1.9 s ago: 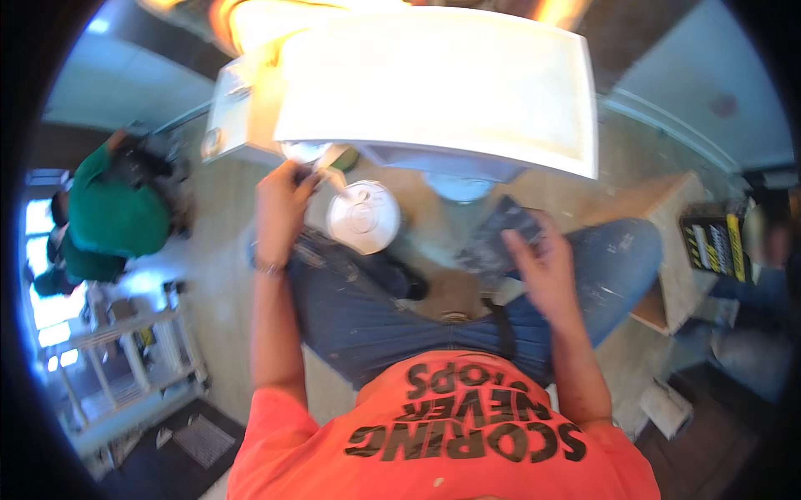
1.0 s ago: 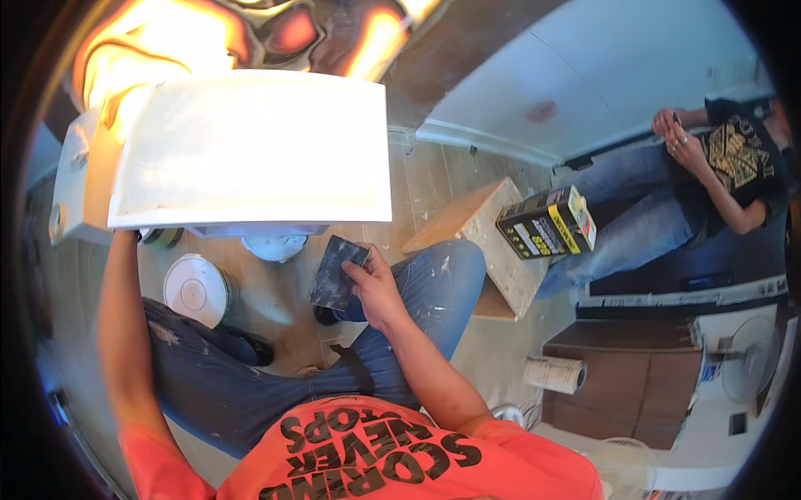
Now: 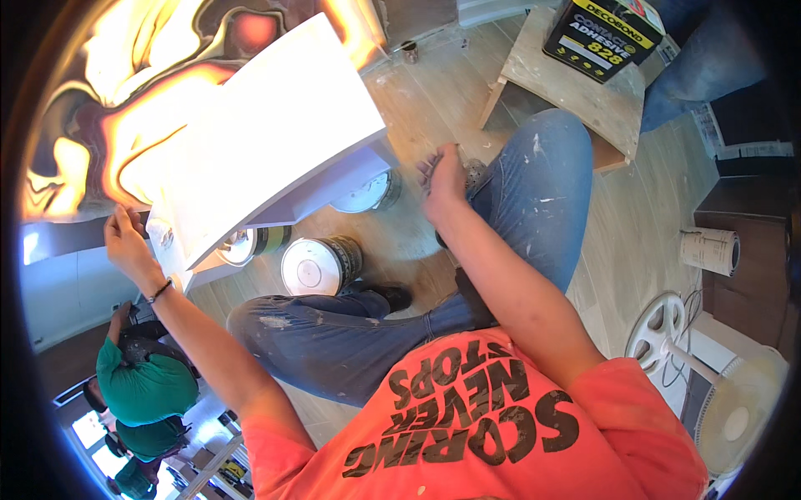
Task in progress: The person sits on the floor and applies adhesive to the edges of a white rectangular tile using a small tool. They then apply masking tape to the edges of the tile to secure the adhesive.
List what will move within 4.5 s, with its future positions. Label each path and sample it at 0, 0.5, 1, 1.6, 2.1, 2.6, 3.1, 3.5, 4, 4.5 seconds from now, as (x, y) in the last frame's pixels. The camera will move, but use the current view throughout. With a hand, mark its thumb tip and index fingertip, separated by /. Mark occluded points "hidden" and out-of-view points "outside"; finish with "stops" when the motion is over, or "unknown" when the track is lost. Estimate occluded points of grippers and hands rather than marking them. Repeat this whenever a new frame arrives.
white wooden drawer: (269, 150) (305, 133) (311, 133) (308, 133) (308, 137) (308, 139) (303, 139) (296, 139) (303, 135) (307, 134)
dark sandpaper piece: (428, 171) (422, 157) (390, 169) (375, 136) (421, 174) (429, 162) (396, 161) (376, 136) (384, 159) (390, 176)
left hand: (121, 203)/(126, 199) (225, 97)/(223, 86) (222, 99)/(222, 89) (222, 98)/(220, 88) (222, 97)/(220, 87) (223, 96)/(224, 86) (218, 101)/(217, 89) (216, 101)/(215, 92) (221, 96)/(219, 86) (223, 97)/(224, 88)
right hand: (440, 142)/(435, 149) (421, 160)/(422, 152) (394, 173)/(397, 151) (370, 161)/(362, 118) (422, 182)/(436, 172) (419, 155)/(433, 162) (399, 171)/(403, 150) (369, 165)/(372, 122) (399, 193)/(406, 178) (395, 189)/(396, 155)

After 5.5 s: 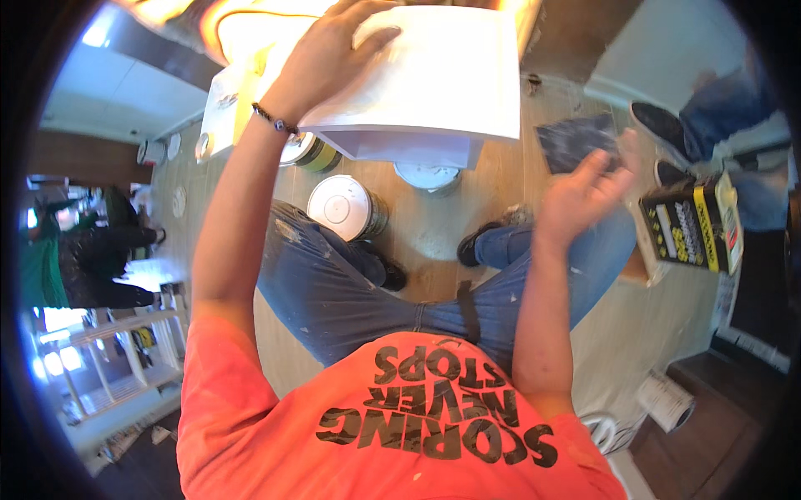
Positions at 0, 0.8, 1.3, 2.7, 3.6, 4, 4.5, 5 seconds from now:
white wooden drawer: (407, 81) (398, 95) (384, 81) (394, 93) (385, 99) (383, 100) (378, 91) (382, 91)
dark sandpaper piece: (578, 142) (559, 68) (547, 74) (560, 84) (554, 80) (554, 79) (557, 81) (561, 91)
left hand: (401, 32)/(399, 5) (240, 147)/(241, 137) (232, 121)/(270, 119) outside (276, 57)/(274, 56) (273, 52)/(268, 49) (256, 148)/(254, 145) (260, 158)/(257, 157)
right hand: (603, 153)/(627, 132) (523, 11)/(513, 30) (508, 14)/(503, 38) (510, 17)/(502, 28) (503, 31)/(499, 31) (501, 26)/(499, 26) (501, 35)/(504, 25) (496, 37)/(501, 25)

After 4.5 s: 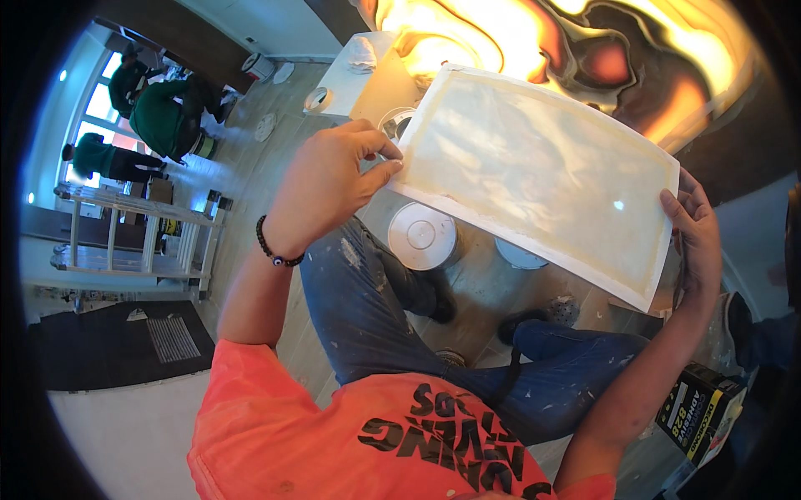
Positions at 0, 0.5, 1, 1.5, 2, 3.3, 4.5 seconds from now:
masking tape strip: (418, 122) (425, 127) (433, 131) (436, 131) (437, 132) (430, 135) (432, 95)
left hand: (393, 163)/(392, 156) (392, 175)/(388, 170) (389, 176)/(386, 172) (385, 174)/(381, 172) (387, 178)/(384, 174) (387, 139)/(379, 132) (415, 49)/(409, 37)

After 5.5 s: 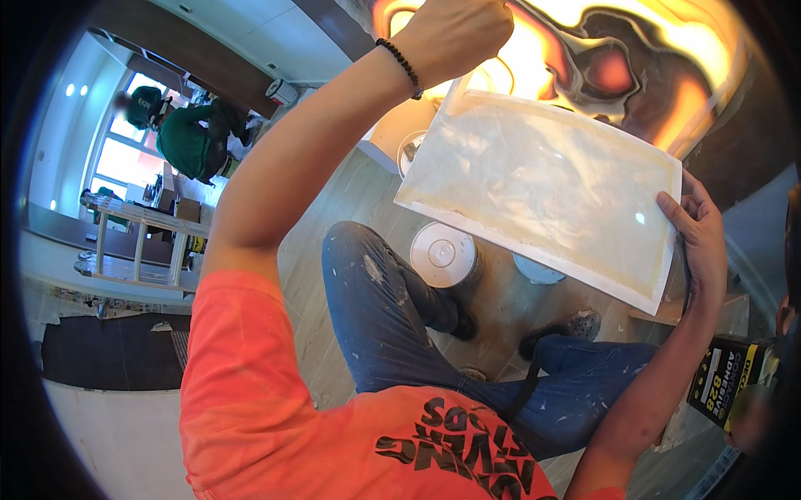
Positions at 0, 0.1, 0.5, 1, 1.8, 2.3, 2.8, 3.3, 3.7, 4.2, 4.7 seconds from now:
white wooden drawer: (546, 190) (545, 191) (541, 190) (542, 186) (549, 186) (527, 199) (527, 199) (521, 190) (540, 205) (520, 197) (505, 197)
dark sandpaper piece: (685, 269) (684, 270) (682, 269) (681, 268) (697, 268) (438, 169) (381, 111) (563, 190) (636, 228) (605, 212) (606, 218)
masking tape strip: (458, 92) (459, 86) (463, 70) (467, 44) (338, 65) (364, 99) (328, 56) (405, 95) hidden hidden hidden
left hand: (494, 27)/(483, 21) (493, 20)/(483, 15) (490, 2)/outside outside (281, 33)/(279, 39) (329, 96)/(341, 90) (313, 73)/(324, 61) (389, 92)/(386, 87) (443, 127)/(438, 107) (448, 134)/(433, 109) (447, 136)/(455, 129)
right hand: (661, 194)/(668, 169) (660, 194)/(667, 169) (660, 195)/(667, 170) (658, 194)/(667, 169) (677, 182)/(694, 144) (381, 95)/(388, 72) (329, 61)/(335, 22) (497, 131)/(505, 88) (578, 160)/(584, 126) (542, 155)/(551, 125) (539, 155)/(551, 126)

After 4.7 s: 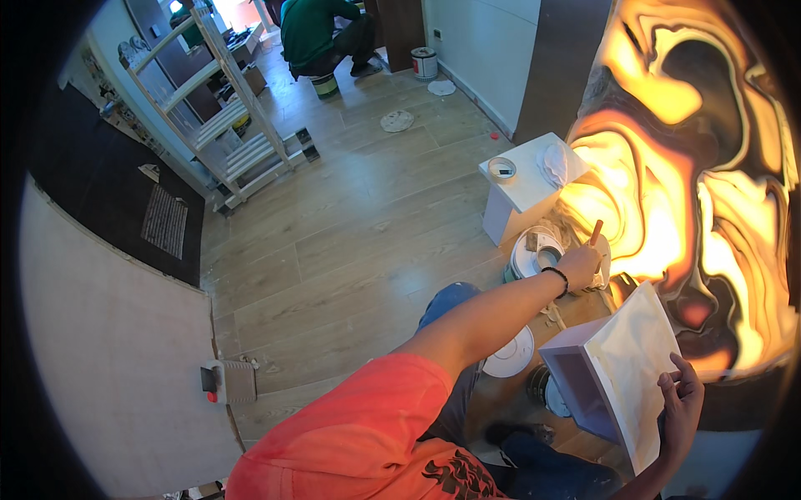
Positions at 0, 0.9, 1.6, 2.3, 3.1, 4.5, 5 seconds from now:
white wooden drawer: (619, 372) (624, 364) (643, 366) (639, 377) stops
dark sandpaper piece: (662, 425) (680, 374) (658, 267) (660, 294) (649, 304) (546, 364) (536, 376)
left hand: (587, 272)/(593, 271) (648, 262)/(654, 249) (618, 266)/(636, 247) (609, 270)/(643, 285) (594, 282)/(627, 299) (492, 368)/(527, 357) (491, 377)/(524, 367)
right hand: (662, 375)/(672, 357) (714, 326)/(705, 316) (658, 352)/(671, 335) (640, 380)/(655, 360) (638, 378)/(655, 358) (620, 392)/(628, 374) (601, 361)/(606, 345)

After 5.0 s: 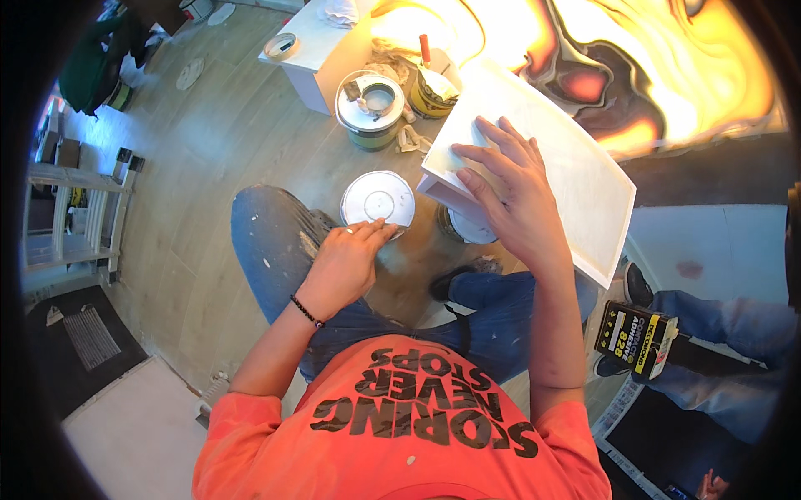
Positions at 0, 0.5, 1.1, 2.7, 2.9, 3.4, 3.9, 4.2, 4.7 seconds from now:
dark sandpaper piece: (390, 230) (387, 212) (385, 198) (358, 204) stops
left hand: (366, 252)/(394, 222) (389, 199)/(389, 187) (385, 244)/(394, 199) (442, 189)/(437, 160) (440, 192)/(436, 164) (439, 187)/(437, 159) (440, 186)/(437, 160) (440, 186)/(437, 157) (439, 185)/(440, 165)
right hand: (464, 174)/(461, 153) (447, 163)/(444, 156) (447, 163)/(446, 158) unknown

